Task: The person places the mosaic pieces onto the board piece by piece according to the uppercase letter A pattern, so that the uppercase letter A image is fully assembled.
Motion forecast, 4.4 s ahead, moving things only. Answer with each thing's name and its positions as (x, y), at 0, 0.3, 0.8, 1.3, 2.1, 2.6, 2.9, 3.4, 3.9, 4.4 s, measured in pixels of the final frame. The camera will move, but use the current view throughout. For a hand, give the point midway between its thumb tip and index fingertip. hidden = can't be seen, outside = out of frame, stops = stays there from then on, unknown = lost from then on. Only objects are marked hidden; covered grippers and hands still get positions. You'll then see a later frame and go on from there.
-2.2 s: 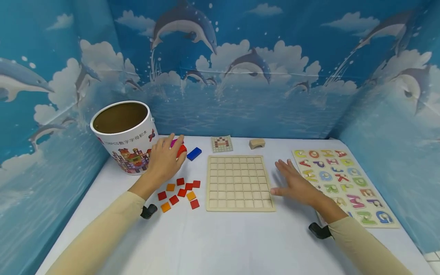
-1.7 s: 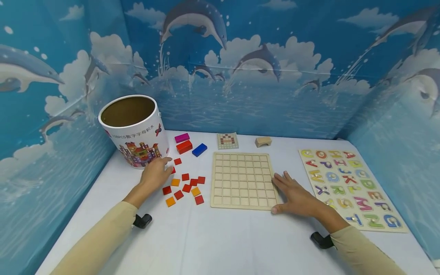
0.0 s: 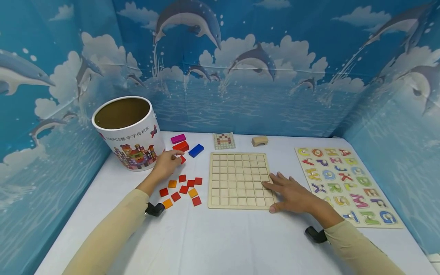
red square mosaic tile: (182, 160) (199, 157) (228, 154) (238, 157) stops
left hand: (190, 156) (206, 155) (235, 154) (245, 157) (229, 153) (177, 165) (176, 172) (175, 173) (172, 173) (176, 166)

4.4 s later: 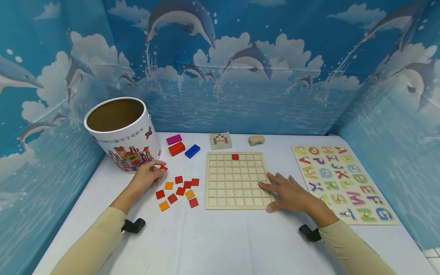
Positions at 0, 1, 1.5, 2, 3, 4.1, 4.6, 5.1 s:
red square mosaic tile: (164, 168) (224, 160) (229, 162) stops
red square mosaic tile: (179, 180) (179, 180) (179, 180) (179, 180) (180, 179) (178, 176) (187, 168) (217, 166)
left hand: (172, 167) (232, 160) (235, 163) (231, 157) (187, 175) (188, 180) (198, 169) (226, 167)

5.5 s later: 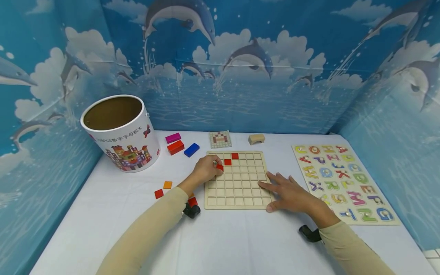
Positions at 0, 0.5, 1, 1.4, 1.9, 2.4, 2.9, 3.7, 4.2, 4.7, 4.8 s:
red square mosaic tile: (159, 193) (159, 193) (159, 193) (159, 193) (160, 193) (159, 193) (159, 188) (214, 167) (240, 159) (244, 162) (244, 162)
left hand: (229, 169) (228, 169) (195, 155) (164, 176) (165, 191) (167, 194) (168, 186) (221, 168) (248, 159) (250, 162) (250, 162)

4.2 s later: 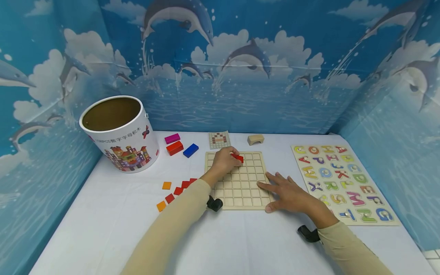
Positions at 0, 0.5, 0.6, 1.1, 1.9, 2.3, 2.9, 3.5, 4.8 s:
red square mosaic tile: (192, 180) (192, 180) (192, 180) (192, 180) (192, 180) (192, 180) (193, 181) (199, 173) (251, 169)
left hand: (247, 160) (249, 163) (249, 163) (231, 144) (184, 169) (202, 179) (201, 181) (208, 171) (257, 169)

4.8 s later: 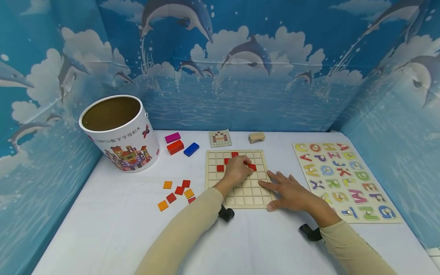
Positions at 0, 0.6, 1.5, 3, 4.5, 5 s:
red square mosaic tile: (186, 183) (186, 183) (186, 183) (201, 172) (220, 175) (220, 175)
left hand: (258, 167) (243, 159) (189, 184) (211, 173) (194, 169) (186, 189)

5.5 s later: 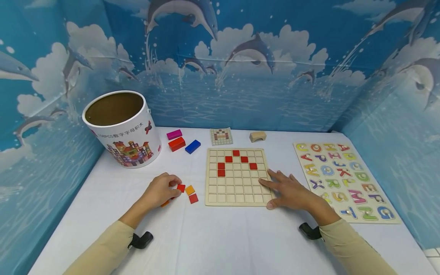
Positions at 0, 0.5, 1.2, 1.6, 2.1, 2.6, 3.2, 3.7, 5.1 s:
red square mosaic tile: (181, 188) (181, 187) (207, 177) (217, 179) (221, 181) (221, 180) (221, 180) (221, 180) hidden
red square mosaic tile: (173, 195) (173, 195) (173, 195) (173, 195) (173, 195) (173, 195) (174, 194) (174, 195) (241, 172)
left hand: (188, 188) (187, 185) (214, 173) (226, 178) (228, 181) (195, 165) (180, 193) (183, 195) (249, 174)

